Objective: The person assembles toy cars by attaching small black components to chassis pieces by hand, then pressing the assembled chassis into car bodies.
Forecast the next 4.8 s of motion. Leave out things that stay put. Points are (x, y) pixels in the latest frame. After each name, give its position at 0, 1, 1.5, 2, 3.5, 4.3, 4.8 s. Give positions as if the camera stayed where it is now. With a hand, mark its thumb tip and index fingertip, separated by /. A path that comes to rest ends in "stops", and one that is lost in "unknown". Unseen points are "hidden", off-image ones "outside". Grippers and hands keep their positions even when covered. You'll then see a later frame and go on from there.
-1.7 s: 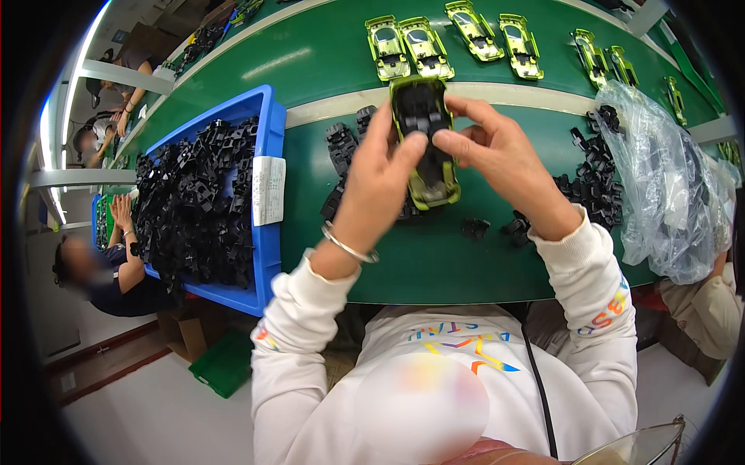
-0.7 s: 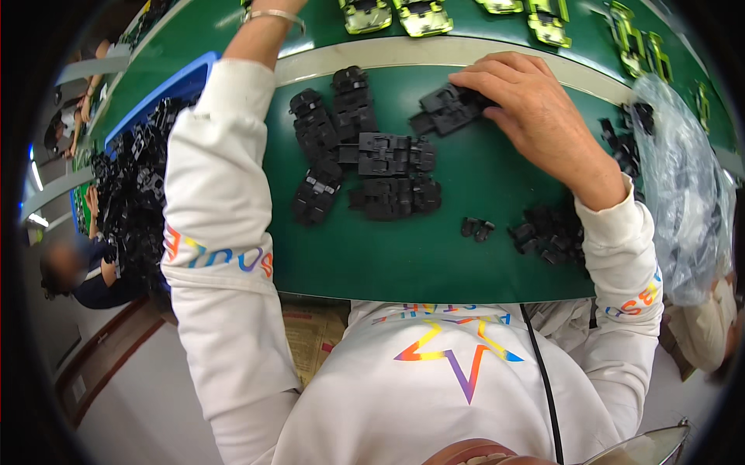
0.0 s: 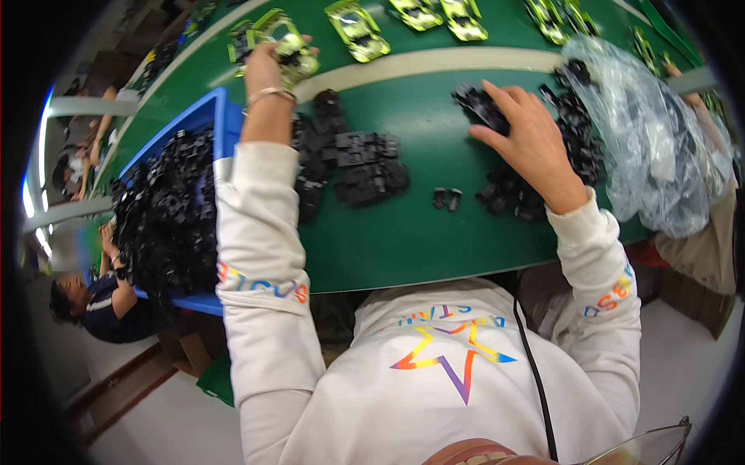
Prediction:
green toy car body: (285, 46) (350, 129) (343, 110) (344, 100) (350, 104) (251, 42) (246, 29)
black toy car chassis: (482, 108) (394, 114) (359, 99) (357, 100) (357, 107) (250, 40) (245, 27)
left hand: (278, 43)/(290, 37) (316, 124)/(346, 93) (326, 128)/(358, 96) (325, 133)/(354, 101) (323, 140)/(357, 109) (256, 56)/(253, 51) (246, 32)/(241, 36)
right hand: (482, 129)/(492, 87) (407, 132)/(419, 95) (398, 138)/(393, 91) (391, 153)/(388, 100) (387, 156)/(378, 112) (425, 121)/(416, 89) (407, 154)/(396, 113)

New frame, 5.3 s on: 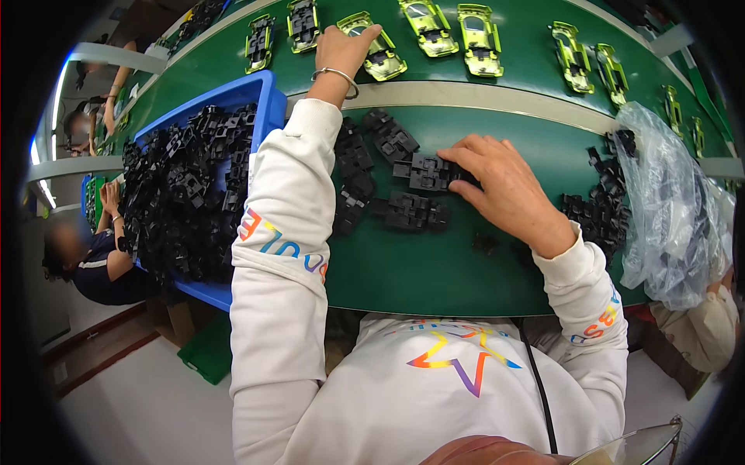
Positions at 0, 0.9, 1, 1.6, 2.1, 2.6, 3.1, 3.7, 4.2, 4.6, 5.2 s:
green toy car body: (374, 48) (416, 175) (427, 204) (434, 246) (426, 205) (417, 192) (327, 49) (318, 7) (298, 13) stops
green toy car body: (428, 26) (428, 26) (428, 26) (428, 26) (428, 26) (428, 26) (428, 26) (428, 26) (383, 15) (388, 43) (474, 195)
black toy car chassis: (428, 173) (527, 167) (526, 168) (437, 232) (437, 217) (420, 201) (326, 48) (316, 7) (298, 11) stops
black toy car chassis: (391, 136) (391, 136) (391, 136) (391, 136) (391, 136) (391, 136) (391, 136) (391, 136) (472, 132) (494, 128) (459, 164)
left hand: (380, 33)/(341, 37) (337, 78)/(366, 69) (340, 85)/(374, 75) (348, 157)/(410, 130) (351, 170)/(408, 136) (417, 187)/(406, 131) (321, 35)/(317, 37) (316, 12)/(284, 14) (368, 20)/(357, 29) (329, 33)/(349, 31) (387, 122)/(433, 112)
right hand: (459, 184)/(450, 157) (515, 190)/(523, 159) (514, 185)/(526, 152) (440, 224)/(448, 174) (439, 219)/(438, 175) (442, 225)/(435, 177) (486, 201)/(490, 158) (424, 160)/(423, 114) (482, 161)/(493, 120) (493, 164)/(512, 114) (460, 193)/(481, 140)

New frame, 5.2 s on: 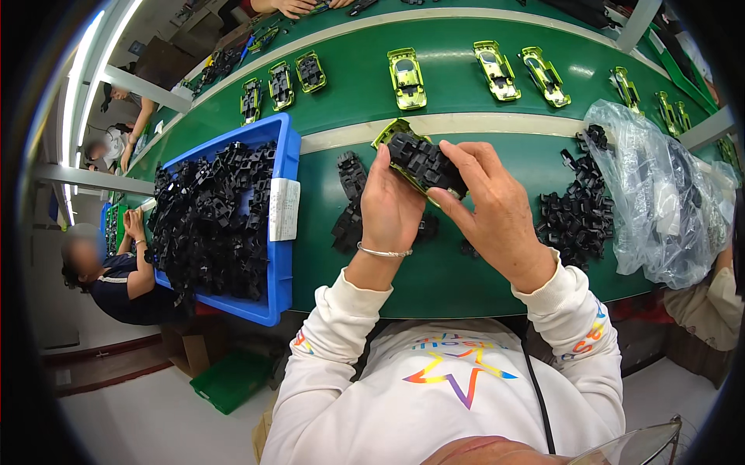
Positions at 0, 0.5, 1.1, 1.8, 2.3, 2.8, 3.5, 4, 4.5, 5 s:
green toy car body: (413, 159) (419, 160) (415, 161) (418, 173) (422, 169) (417, 165) (412, 168) (392, 149) (328, 81) (316, 81)
black toy car chassis: (426, 164) (420, 164) (415, 162) (413, 168) (421, 165) (417, 160) (409, 160) (401, 151) (330, 79) hidden
left hand: (378, 146)/(413, 135) (393, 164)/(414, 141) (412, 174)/(416, 146) (413, 180)/(411, 153) (414, 184)/(418, 148) (411, 185)/(413, 146) (407, 186)/(412, 145) (411, 152)/(407, 131) (302, 64)/(299, 66) (336, 49)/(323, 60)
right hand: (438, 194)/(447, 148) (435, 195)/(434, 153) (440, 202)/(435, 156) (448, 202)/(432, 161) (455, 210)/(425, 165) (464, 206)/(428, 158) (446, 206)/(422, 165) (433, 206)/(409, 130) (436, 182)/(422, 150) (358, 192)/(362, 164)

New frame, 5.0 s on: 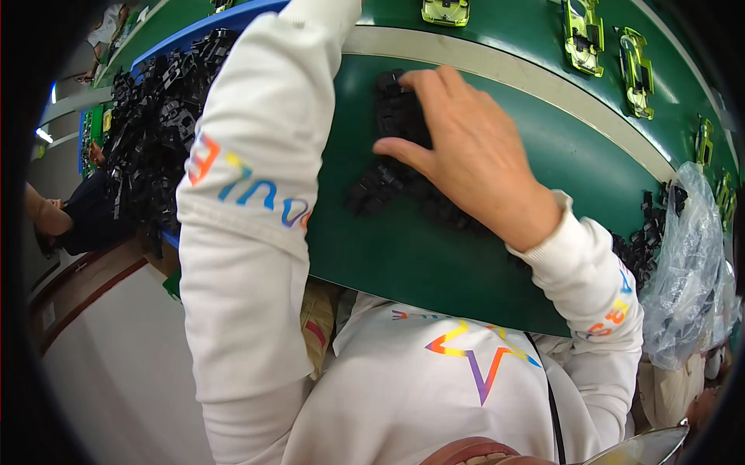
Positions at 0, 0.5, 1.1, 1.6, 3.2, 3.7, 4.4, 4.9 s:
green toy car body: (446, 10) (446, 10) outside (540, 181) (506, 249) (496, 245) (513, 239) (526, 283)
black toy car chassis: (399, 108) (525, 114) (550, 114) (539, 131) (477, 165) (476, 167) (492, 171) (511, 208)
left hand: outside outside outside (439, 23)/(502, 40) (362, 126)/(472, 103) (387, 129)/(478, 102) (463, 158)/(499, 110) (477, 176)/(502, 109)
right hand: (408, 132)/(429, 96) (528, 142)/(542, 90) (543, 144)/(571, 106) (526, 177)/(578, 119) (481, 221)/(518, 153) (483, 215)/(507, 145) (498, 215)/(524, 155) (500, 245)/(539, 159)

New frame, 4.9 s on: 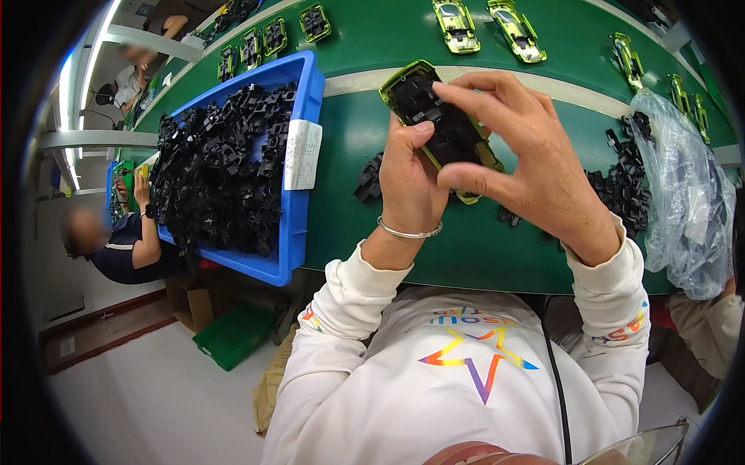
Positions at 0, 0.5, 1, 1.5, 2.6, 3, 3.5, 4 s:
green toy car body: (440, 128) (472, 150) (388, 43) hidden (349, 4) stops
green toy car body: (455, 24) (455, 24) (455, 24) (455, 24) (433, 34) (459, 93) (456, 142) (527, 224)
black toy car chassis: (436, 119) (469, 141) (388, 40) hidden (349, 3) stops
black toy car chassis: (445, 182) (445, 182) (445, 182) (441, 165) (529, 119) (467, 91) (451, 111) (478, 136)
left hand: (425, 126)/(434, 88) (457, 140)/(465, 101) (381, 23)/(384, 22) outside (415, 36)/(423, 29) (432, 94)/(442, 56) (439, 135)/(445, 88) (464, 140)/(464, 100)
right hand: (456, 165)/(447, 91) (450, 91)/(441, 101) (474, 124)/(474, 101) (464, 197)/(445, 151) (528, 147)/(543, 112) (465, 122)/(489, 70) (464, 151)/(475, 89) (486, 179)/(507, 119)

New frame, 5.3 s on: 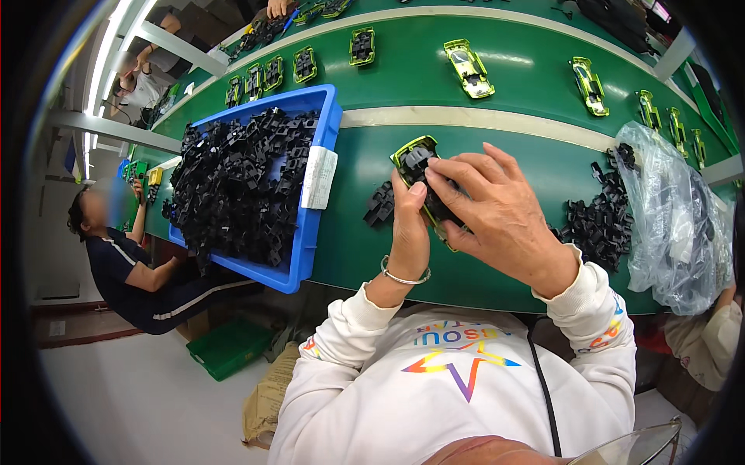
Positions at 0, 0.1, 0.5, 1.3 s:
green toy car body: (427, 189) (421, 176) (423, 150) (394, 54)
black toy car chassis: (426, 180) (420, 172) (425, 157) (397, 59)
left hand: (416, 184)/(425, 156) (413, 182)/(420, 153) (417, 152)/(399, 127) (394, 53)/(377, 50)
right hand: (455, 221)/(435, 178) (449, 216)/(427, 172) (455, 143)/(441, 104) (522, 170)/(512, 168)

